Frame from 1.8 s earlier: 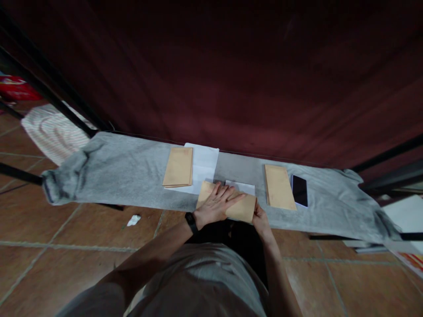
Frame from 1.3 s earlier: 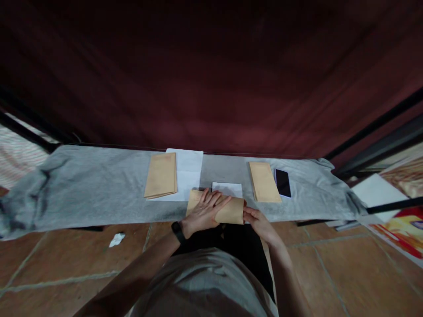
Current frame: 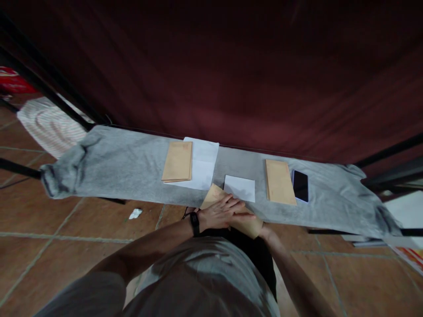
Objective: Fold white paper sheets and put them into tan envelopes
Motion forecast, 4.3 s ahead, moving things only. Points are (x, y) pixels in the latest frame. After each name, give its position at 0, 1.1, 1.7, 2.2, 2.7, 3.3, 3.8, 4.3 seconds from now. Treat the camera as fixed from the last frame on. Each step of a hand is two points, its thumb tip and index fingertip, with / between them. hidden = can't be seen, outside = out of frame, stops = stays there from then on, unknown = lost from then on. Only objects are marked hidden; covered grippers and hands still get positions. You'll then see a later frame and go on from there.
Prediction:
tan envelope: (231, 212) (223, 196) (208, 187) (207, 186) (208, 186) (211, 188) (226, 189) (235, 191)
folded white paper sheet: (239, 188) (239, 188) (240, 186) (252, 187) (251, 191) (252, 194) (256, 197) (263, 199)
left hand: (231, 226)/(253, 215) (218, 204)/(236, 190) (207, 199)/(216, 177) (207, 200)/(215, 175) (209, 199)/(217, 175) (212, 200)/(220, 175) (224, 204)/(237, 180) (232, 205)/(247, 183)

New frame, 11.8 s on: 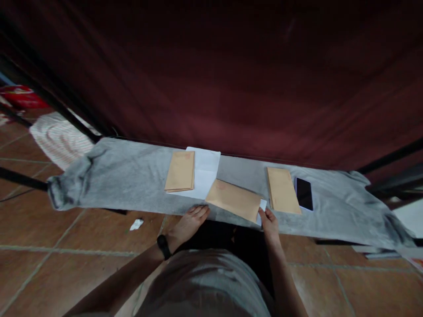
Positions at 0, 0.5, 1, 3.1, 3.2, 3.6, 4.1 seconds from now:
tan envelope: (233, 200) (235, 201) (235, 202) (235, 202) (235, 202) (235, 202) (244, 193)
left hand: (202, 218)/(211, 214) (206, 218)/(207, 220) (204, 211)/(211, 211) (217, 191)/(214, 186) (217, 192)/(214, 187) (218, 192)/(215, 187) (222, 191)/(220, 189)
right hand: (259, 209)/(257, 211) (259, 210)/(258, 211) (259, 211)/(258, 212) (260, 210)/(255, 213) (258, 210)/(256, 211) (259, 211)/(262, 203) (264, 207)/(261, 206)

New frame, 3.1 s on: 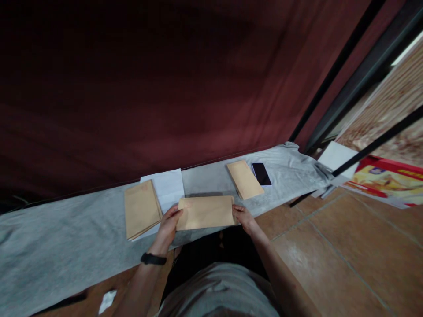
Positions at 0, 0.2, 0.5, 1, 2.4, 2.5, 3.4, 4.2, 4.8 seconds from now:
tan envelope: (206, 212) (205, 212) (206, 212) (210, 200) (209, 192) stops
left hand: (184, 211)/(181, 207) (184, 212)/(181, 208) (185, 212)/(182, 208) (188, 208)/(187, 208) (207, 202)/(205, 191) unknown
right hand: (228, 208)/(227, 213) (227, 209)/(227, 210) (228, 210)/(230, 201) (230, 204)/(230, 204) (229, 207)/(227, 203) (226, 210)/(221, 204) (223, 213)/(219, 206) stops

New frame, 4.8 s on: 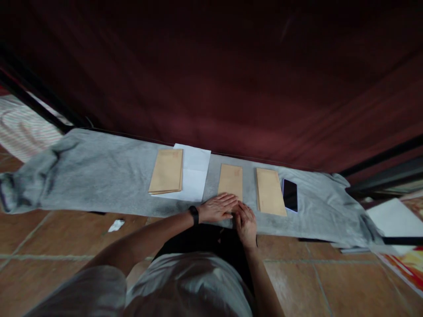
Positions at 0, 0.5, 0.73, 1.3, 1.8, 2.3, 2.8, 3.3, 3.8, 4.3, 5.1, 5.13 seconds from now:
left hand: (232, 218)/(238, 203) (224, 215)/(232, 211) (223, 215)/(230, 211) (223, 215)/(229, 211) (223, 214)/(230, 210) (224, 215)/(230, 210) (223, 215)/(231, 211) (223, 213)/(231, 210) (223, 209)/(228, 208) (219, 210)/(227, 208) (231, 215)/(235, 206) (233, 215)/(237, 205)
right hand: (238, 214)/(234, 206) (239, 214)/(234, 206) (234, 209)/(229, 202) (226, 188)/(224, 179) (226, 176)/(228, 168) (225, 183)/(226, 174) (226, 197)/(224, 187) (234, 213)/(230, 206) (237, 209)/(233, 206) (237, 208)/(234, 204) (236, 220)/(235, 209) (236, 220)/(235, 209)

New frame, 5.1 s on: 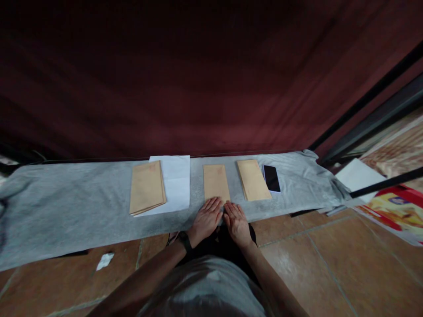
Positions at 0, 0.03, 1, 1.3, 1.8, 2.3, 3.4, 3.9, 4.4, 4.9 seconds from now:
left hand: (220, 213)/(223, 203) (222, 212)/(225, 202) (222, 177)/(223, 169) (224, 177)/(224, 169) (219, 207)/(224, 196) (214, 214)/(219, 202) (217, 200)/(215, 187) (215, 204)/(212, 189) (206, 205)/(211, 194) (225, 186)/(226, 178)
right hand: (226, 217)/(224, 206) (226, 217)/(224, 206) (227, 215)/(223, 204) (227, 215)/(224, 204) (227, 215)/(224, 205) (217, 215)/(217, 202) (224, 205)/(224, 200) (220, 202)/(217, 208) (223, 216)/(221, 203) (221, 217)/(221, 203)

